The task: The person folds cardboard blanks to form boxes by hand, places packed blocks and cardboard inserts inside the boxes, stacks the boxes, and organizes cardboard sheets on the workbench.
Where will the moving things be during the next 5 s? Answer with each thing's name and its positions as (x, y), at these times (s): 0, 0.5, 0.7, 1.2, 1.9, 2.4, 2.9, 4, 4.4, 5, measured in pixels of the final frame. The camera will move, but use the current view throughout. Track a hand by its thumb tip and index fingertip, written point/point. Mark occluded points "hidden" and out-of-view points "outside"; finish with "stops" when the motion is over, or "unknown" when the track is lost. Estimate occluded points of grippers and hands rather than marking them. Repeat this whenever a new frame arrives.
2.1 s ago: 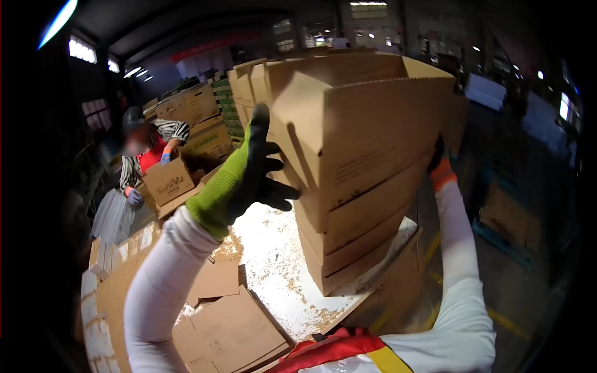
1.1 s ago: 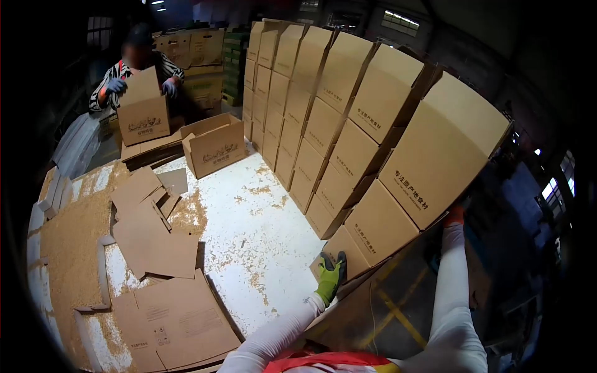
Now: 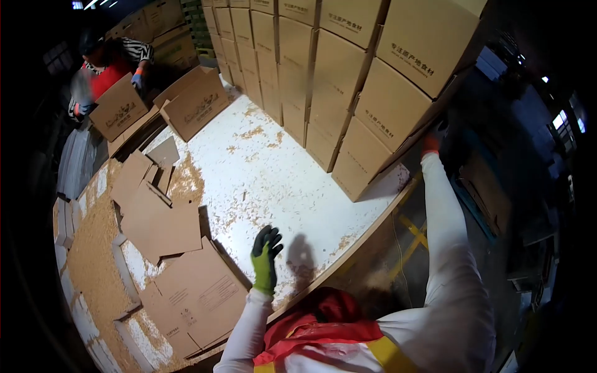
stack of three cardboard boxes: (406, 103) (320, 185) stops
folding brown cardboard box: (194, 297) (194, 297) (195, 306) (161, 338) (146, 319) (159, 331) (156, 322) (182, 334) (175, 339) (175, 323)
white foam tray filled with husks: hidden (108, 287) (108, 287) (108, 287) (108, 287) (108, 287) (108, 287) (108, 287) (119, 286) (83, 320)
left hand: (266, 239)/(266, 228) (171, 347)/(160, 348) (177, 353)/(166, 349) (111, 346)/(103, 333) (135, 353)/(122, 346) (137, 365)/(127, 357) (125, 352)/(114, 340) (139, 364)/(130, 354) (131, 360)/(121, 350) (129, 355)/(130, 351)
right hand: (431, 122)/(439, 112) (289, 246)/(299, 233) (225, 299)/(242, 281) (132, 327)/(125, 310) (116, 308)/(111, 292) (115, 328)/(102, 310) (135, 343)/(125, 322) (165, 285)/(157, 272) (117, 283)/(130, 270) (78, 308)/(83, 302)

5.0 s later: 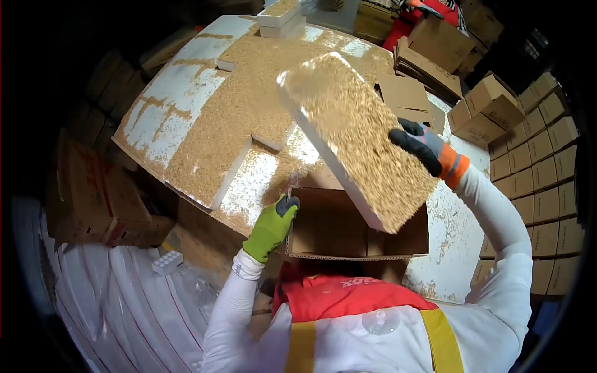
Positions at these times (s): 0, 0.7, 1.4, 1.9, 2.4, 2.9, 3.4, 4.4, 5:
folding brown cardboard box: (350, 227) (357, 243) (360, 224) (358, 246) (358, 246) (358, 246) (342, 263) (362, 249) (373, 250)
white foam tray filled with husks: (356, 140) (359, 246) (333, 249) (340, 251) (340, 251) hidden hidden hidden hidden
white foam tray filled with husks: (210, 166) (210, 166) (210, 166) (209, 170) (212, 175) (356, 234) (363, 254) stops
flat cardboard insert sheet: (412, 117) (412, 117) (412, 117) (412, 117) (412, 117) (412, 117) (412, 117) (409, 143) (460, 160)
left hand: (295, 210)/(294, 204) (295, 217)/(295, 203) (291, 227)/(288, 208) (203, 186)/(188, 201) (177, 207)/(166, 202) (263, 234)/(264, 197) (300, 217)/(306, 190) (311, 220)/(304, 188) (316, 202)/(316, 190)
right hand: (391, 136)/(378, 130) (387, 238)/(378, 213) (336, 255)/(331, 237) (230, 143)/(243, 151) (252, 127)/(268, 138) (445, 240)/(438, 219) (423, 264)/(428, 251) (388, 179)/(412, 162) (497, 223)/(504, 201)

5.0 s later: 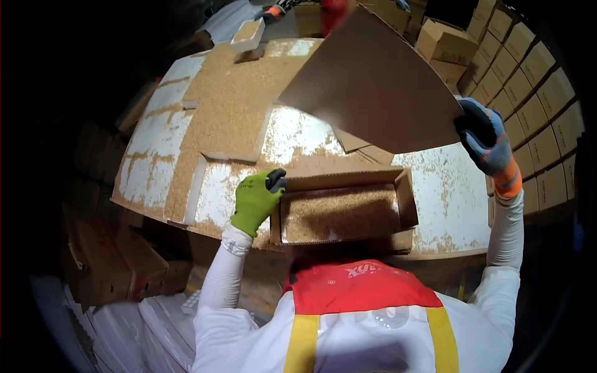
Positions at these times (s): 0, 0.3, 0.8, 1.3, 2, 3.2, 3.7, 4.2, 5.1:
folding brown cardboard box: (343, 207) (340, 215) (340, 215) (340, 215) (345, 204) (334, 213) (338, 207) (341, 204) (477, 204)
flat cardboard insert sheet: (373, 89) (333, 180) (336, 179) (346, 179) (343, 205) (327, 214) (325, 209) (341, 211) (477, 206)
left hand: (282, 184)/(280, 175) (276, 183)/(278, 168) (288, 194)/(285, 160) (301, 183)/(302, 173) (306, 231)/(311, 228) (293, 219)/(308, 197) (289, 223)/(285, 203) (290, 223)/(286, 208) (450, 209)/(436, 197)
right hand: (455, 133)/(449, 107) (399, 185)/(387, 175) (398, 181)/(392, 171) (396, 181)/(394, 166) (399, 213)/(397, 211) (347, 233)/(327, 208) (348, 237)/(329, 208) (376, 208)/(382, 196) (495, 213)/(489, 207)

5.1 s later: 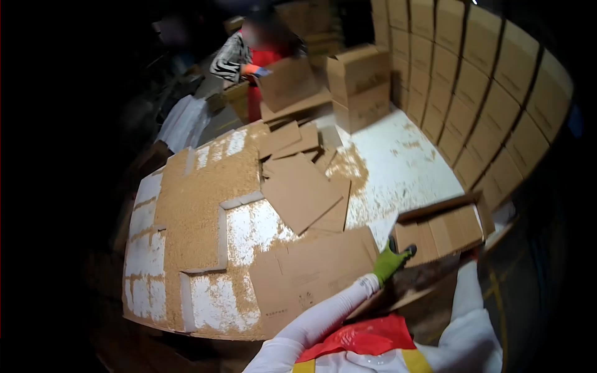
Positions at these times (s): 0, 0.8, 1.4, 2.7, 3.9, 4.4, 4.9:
folding brown cardboard box: (312, 275) (257, 292) (174, 295) (206, 295) (239, 299) (249, 293) (249, 301)
left hand: (410, 252)/(395, 243) (247, 324)/(237, 317) (185, 289)/(186, 280) (204, 295)/(205, 290) (193, 300)/(178, 285) (166, 297)/(177, 289) (196, 298)/(192, 294)
right hand: (474, 216)/(466, 212) (337, 299)/(353, 285) (236, 296)/(237, 277) (218, 279)/(216, 250) (272, 281)/(298, 298) (305, 315)/(308, 296) (217, 242)/(231, 226)

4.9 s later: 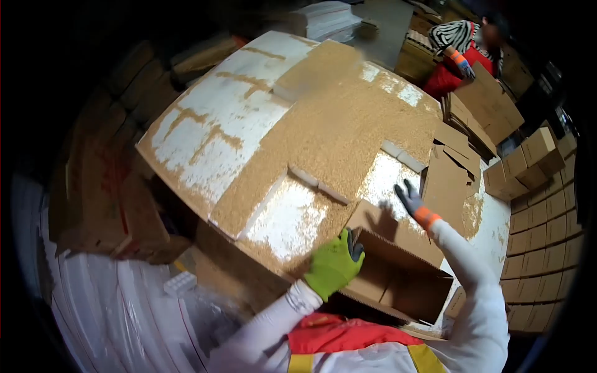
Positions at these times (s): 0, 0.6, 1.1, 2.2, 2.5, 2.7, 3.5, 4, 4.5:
folding brown cardboard box: (392, 278) (380, 288) (377, 272) (391, 266) (397, 270) (396, 267) (396, 267) (366, 258) (382, 286)
white foam tray filled with husks: (343, 168) (360, 162) (450, 239) (376, 278) (371, 278) (371, 278) (371, 278) (371, 278) hidden
white foam tray filled with husks: (247, 198) (247, 198) (247, 198) (247, 198) (247, 198) (247, 198) (324, 181) (448, 282) (405, 291)
left hand: (360, 250)/(348, 235) (359, 251)/(346, 229) (358, 243)/(349, 236) (365, 253)/(353, 237) (340, 250)/(336, 229) (252, 212)/(236, 195) (301, 218)/(294, 209) (354, 248)/(362, 220) (348, 255)/(361, 229)
right hand: (395, 191)/(407, 184) (370, 159)/(379, 164) (474, 246)/(466, 223) (395, 267)/(393, 262) (354, 249)/(356, 233) (296, 195)/(301, 192) (338, 148)/(340, 142) (462, 275)/(457, 249) (419, 281)/(416, 259)

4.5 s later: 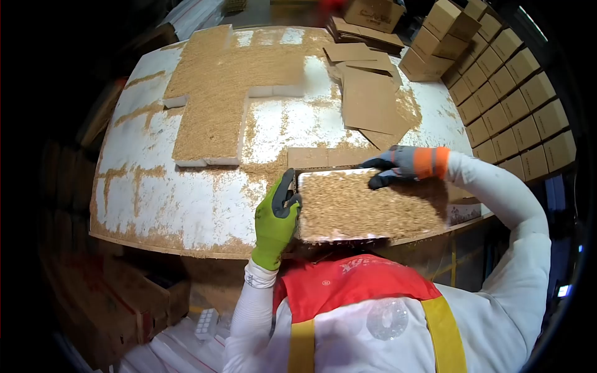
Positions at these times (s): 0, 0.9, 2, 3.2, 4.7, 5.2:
folding brown cardboard box: (354, 213) (354, 197) (388, 190) (360, 205) (499, 148) (502, 171)
white foam tray filled with husks: (368, 205) (356, 198) (356, 198) hidden hidden hidden
flat cardboard insert sheet: (369, 103) (376, 98) (388, 161) (362, 205) (493, 151) (497, 164)
left hand: (291, 204)/(286, 174) (303, 201)/(286, 175) (339, 170)/(355, 159) (338, 224)/(355, 213) (475, 164)/(470, 153) (497, 178)/(490, 176)
right hand: (373, 188)/(359, 170) (374, 132)/(385, 100) (424, 166)/(427, 154) (401, 216)/(395, 202) (512, 167)/(512, 167) (508, 185)/(509, 185)

